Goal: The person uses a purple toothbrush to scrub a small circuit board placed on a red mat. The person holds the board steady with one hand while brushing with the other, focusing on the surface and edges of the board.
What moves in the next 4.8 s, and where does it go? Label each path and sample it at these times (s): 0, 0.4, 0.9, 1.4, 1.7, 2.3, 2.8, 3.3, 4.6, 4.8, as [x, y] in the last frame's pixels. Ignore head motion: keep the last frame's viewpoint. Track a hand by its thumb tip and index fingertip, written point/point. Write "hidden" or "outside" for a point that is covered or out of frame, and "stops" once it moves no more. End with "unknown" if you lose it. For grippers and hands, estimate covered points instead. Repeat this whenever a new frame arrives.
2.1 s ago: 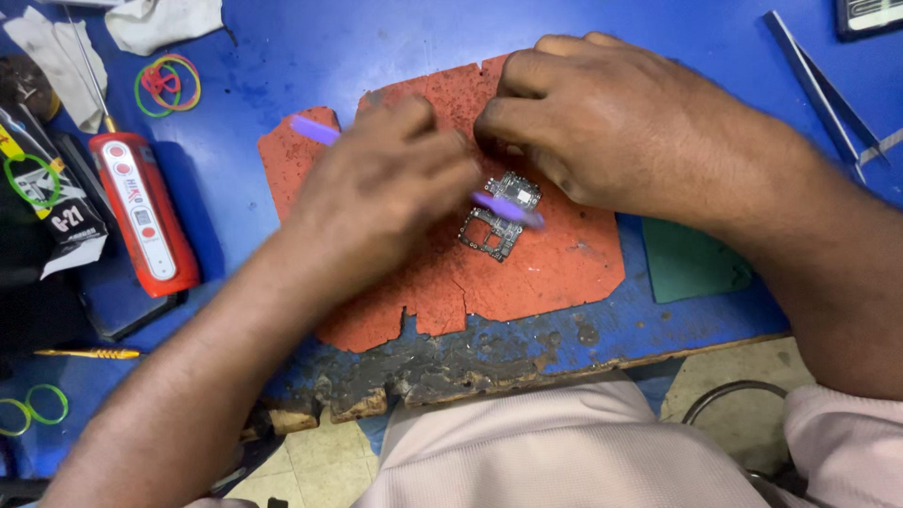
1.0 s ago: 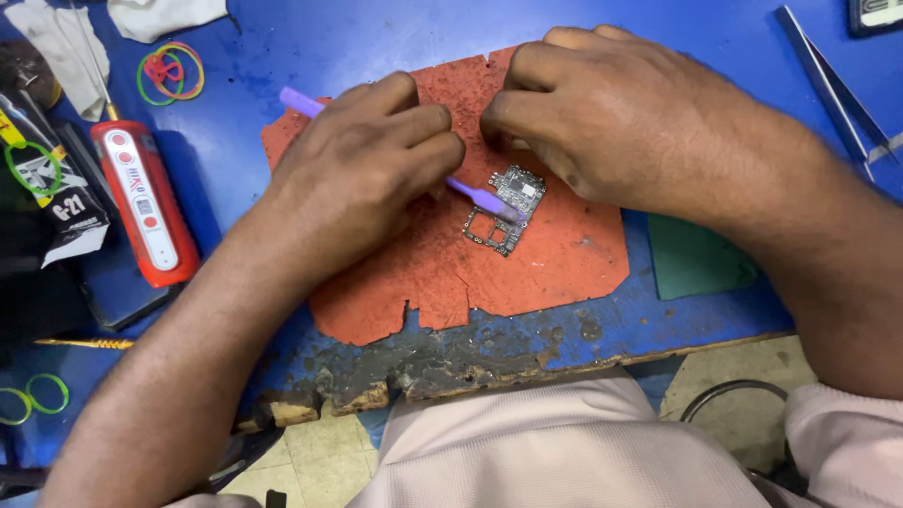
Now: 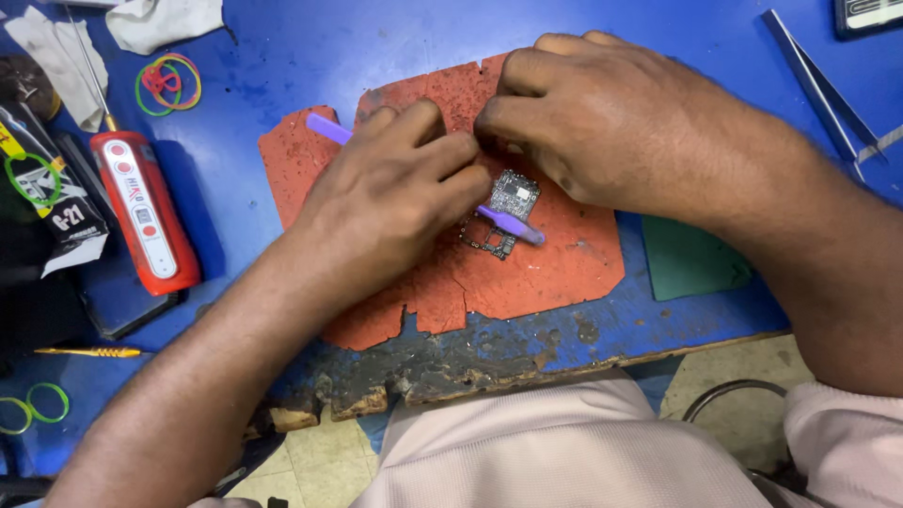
purple toothbrush: [426, 181] [395, 147] [306, 103] [375, 82] [391, 170] [526, 79] [599, 30] [596, 97] [537, 135] [548, 113]
small circuit board: [501, 214] [501, 214] [501, 214] [501, 214] [501, 214] [501, 213] [474, 179] stops
left hand: [447, 192]/[450, 180] [443, 172]/[452, 160] [338, 129]/[342, 117] [383, 100]/[368, 96] [437, 200]/[432, 178] [517, 275]/[490, 160] [450, 236]/[453, 116] [448, 234]/[427, 150] [450, 233]/[424, 163] [451, 233]/[423, 161]
right hand: [541, 157]/[512, 142] [539, 163]/[516, 147] [544, 165]/[500, 141] [542, 85]/[533, 79] [478, 188]/[461, 151] unknown

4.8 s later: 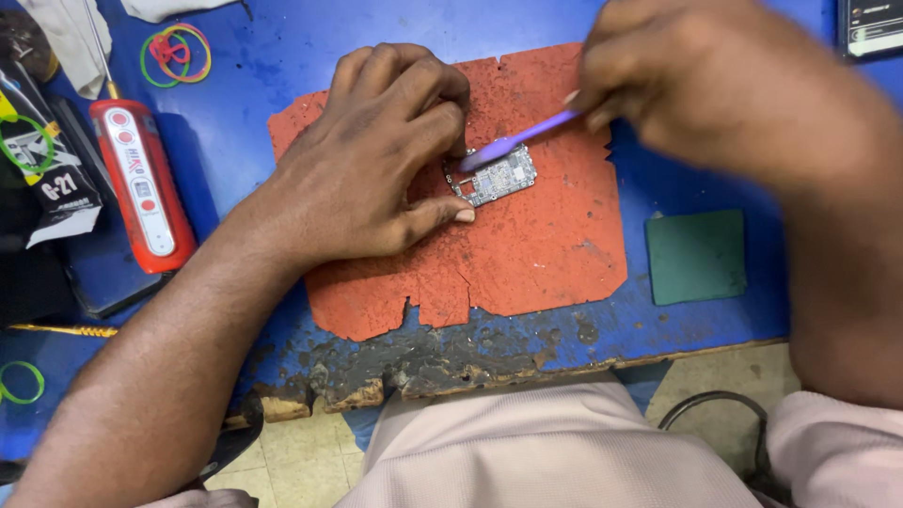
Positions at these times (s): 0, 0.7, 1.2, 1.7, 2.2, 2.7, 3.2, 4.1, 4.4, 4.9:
purple toothbrush: [571, 114] [575, 129] [589, 138] [602, 126] [568, 140] [595, 112] [557, 136] [601, 110] [604, 110] [562, 127]
left hand: [467, 226]/[446, 152] [450, 188]/[451, 147] [451, 179]/[450, 147] [453, 180]/[452, 146] [447, 180]/[449, 147] [439, 172]/[452, 152] stops
right hand: [608, 107]/[598, 109] [631, 112]/[603, 119] [630, 128]/[595, 129] [644, 119]/[620, 119] [631, 124]/[618, 120] [621, 111]/[603, 106] [605, 123]/[590, 120] [621, 112]/[592, 105] [656, 110]/[621, 110] [611, 122]/[585, 117]

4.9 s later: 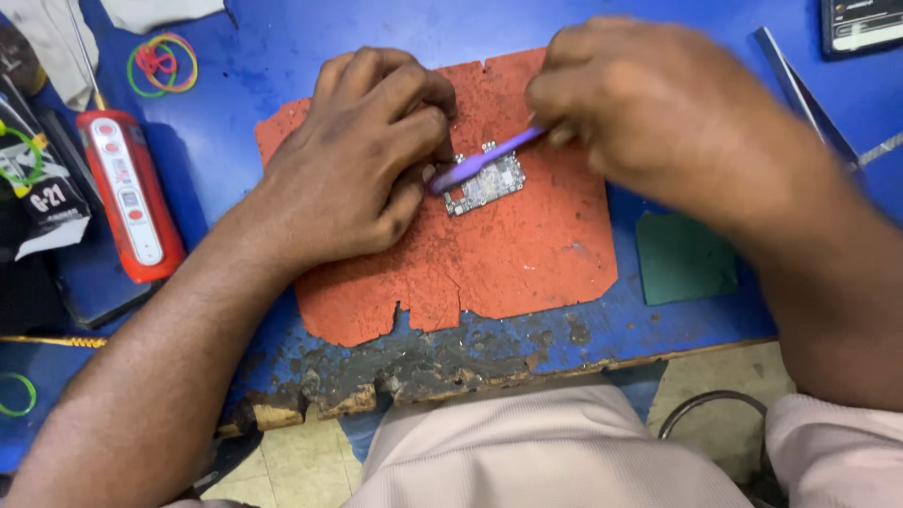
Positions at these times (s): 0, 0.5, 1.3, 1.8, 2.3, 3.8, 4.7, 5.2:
purple toothbrush: [540, 130] [588, 111] [572, 131] [547, 161] [603, 115] [593, 113] [569, 134] [584, 121]
right hand: [588, 124]/[562, 119] [622, 107]/[590, 108] [620, 122]/[599, 125] [590, 141]/[559, 137] [632, 115]/[618, 108] [613, 115]/[594, 114] [615, 129]/[594, 128] [630, 113]/[607, 116]

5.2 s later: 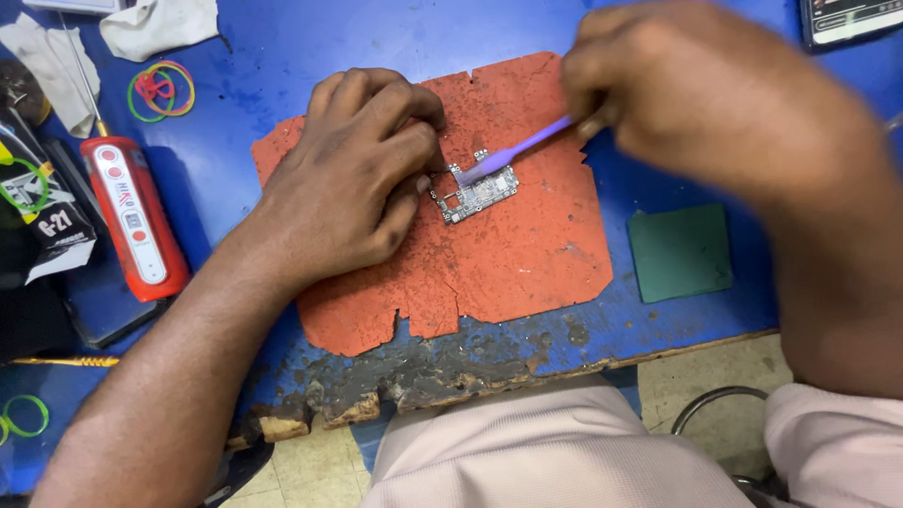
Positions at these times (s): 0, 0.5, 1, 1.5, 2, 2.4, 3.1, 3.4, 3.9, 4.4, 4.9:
purple toothbrush: [569, 121] [552, 140] [581, 112] [538, 144] [580, 119] [585, 114] [589, 121] [590, 121] [557, 158] [584, 140] [571, 142]
right hand: [613, 112]/[591, 116] [609, 128]/[592, 133] [605, 114]/[590, 112] [586, 121]/[575, 129] [619, 114]/[596, 117] [606, 114]/[587, 116] [612, 115]/[596, 116] [639, 121]/[619, 121] [617, 142]/[588, 142] [631, 129]/[599, 140] [627, 135]/[593, 140]

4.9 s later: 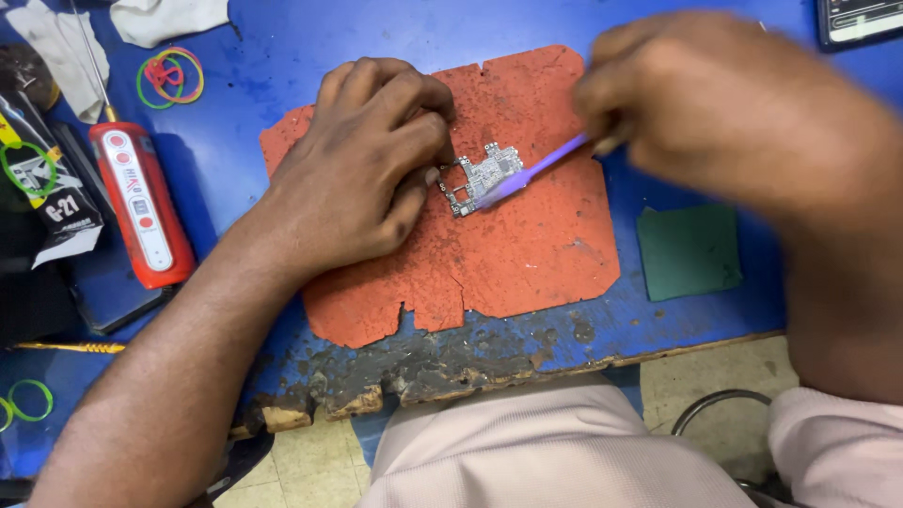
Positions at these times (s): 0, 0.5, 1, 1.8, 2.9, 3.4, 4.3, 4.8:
purple toothbrush: [584, 138] [558, 160] [612, 123] [573, 127] [561, 133] [407, 109] [386, 128] [397, 133]
left hand: [427, 180]/[436, 157] [430, 179]/[438, 157] [431, 180]/[440, 155] [429, 180]/[437, 157] [417, 182]/[430, 160] [434, 152]/[451, 91] [392, 148]/[399, 147] [407, 160]/[429, 141]
right hand: [640, 133]/[607, 137] [619, 148]/[588, 152] [653, 124]/[623, 129] [614, 120]/[595, 122] [615, 129]/[602, 130] [528, 164]/[544, 126] [541, 102]/[532, 83] [540, 124]/[522, 113]

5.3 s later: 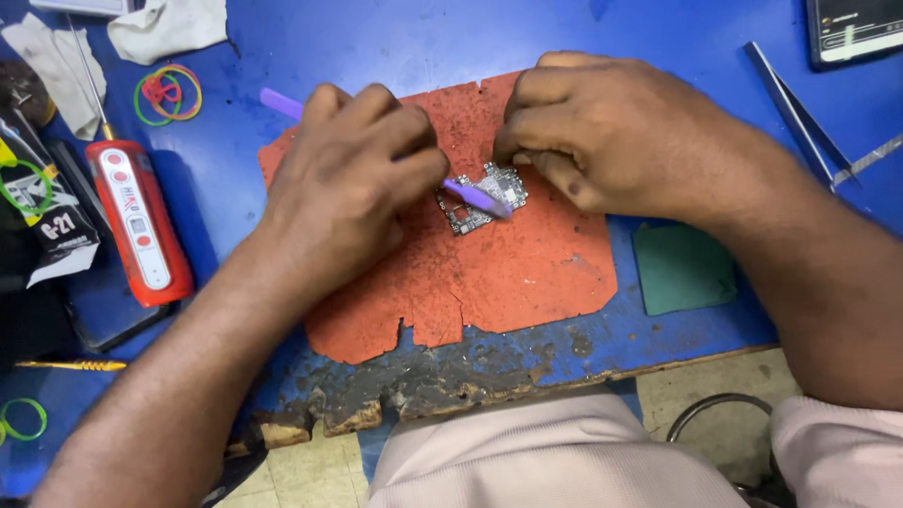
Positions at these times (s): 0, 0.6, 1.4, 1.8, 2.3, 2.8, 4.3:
purple toothbrush: [387, 154] [391, 160] [407, 172] [375, 140] [395, 161] [402, 170] [395, 147]
left hand: [392, 178]/[414, 166] [400, 191]/[420, 175] [421, 195]/[437, 181] [412, 172]/[422, 165] [418, 184]/[429, 171] [417, 183]/[431, 174] [435, 182]/[435, 179]
right hand: [532, 165]/[502, 147] [528, 181]/[504, 163] [521, 179]/[502, 160] [521, 181]/[499, 163] [521, 185]/[498, 163] [521, 184]/[496, 162] [522, 177]/[493, 164]

